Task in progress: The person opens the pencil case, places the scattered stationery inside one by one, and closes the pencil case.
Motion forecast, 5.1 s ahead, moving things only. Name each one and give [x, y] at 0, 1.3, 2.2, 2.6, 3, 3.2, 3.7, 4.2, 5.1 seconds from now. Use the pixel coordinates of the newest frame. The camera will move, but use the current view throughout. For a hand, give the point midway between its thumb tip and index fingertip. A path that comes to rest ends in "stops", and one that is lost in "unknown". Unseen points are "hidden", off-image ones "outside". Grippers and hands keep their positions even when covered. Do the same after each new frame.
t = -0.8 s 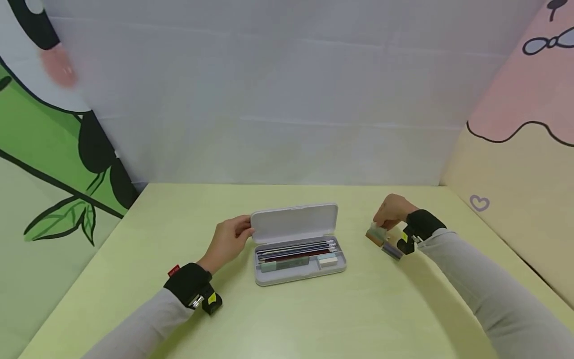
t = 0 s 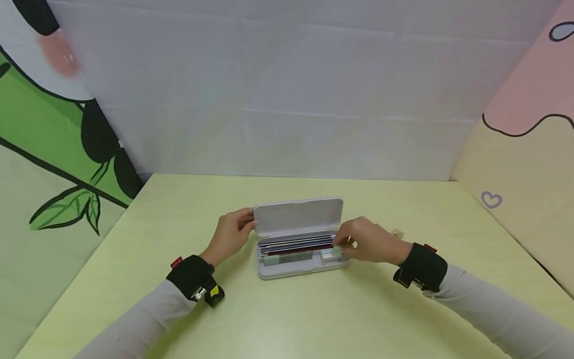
tan eraser: [397, 233] [397, 233] [397, 233] [397, 233] [390, 224] [370, 222] [317, 253] [309, 263] [312, 263]
right hand: [330, 246] [318, 260] [389, 226] [389, 234] [383, 226] [363, 225] [310, 254] [302, 266] [305, 266]

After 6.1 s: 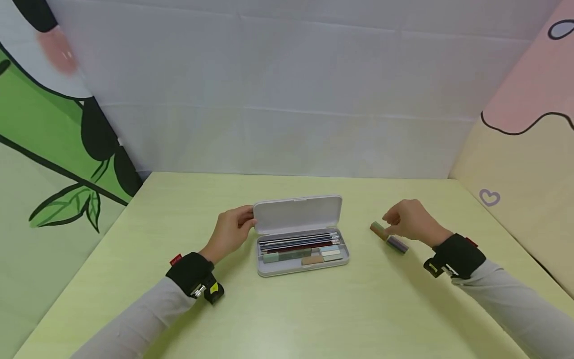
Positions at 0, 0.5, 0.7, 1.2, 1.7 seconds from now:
purple eraser: [397, 244] [396, 244] [396, 242] [358, 241] [305, 252]
right hand: [376, 227] [387, 245] [385, 244] [350, 244] [301, 253]

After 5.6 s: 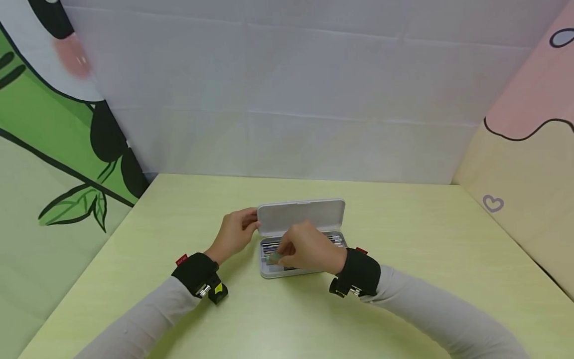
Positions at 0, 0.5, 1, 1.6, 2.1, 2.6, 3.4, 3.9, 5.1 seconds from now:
left hand: [256, 218] [255, 218] [255, 218] [256, 218] [256, 218] [256, 218] [256, 212] [256, 215] [260, 249]

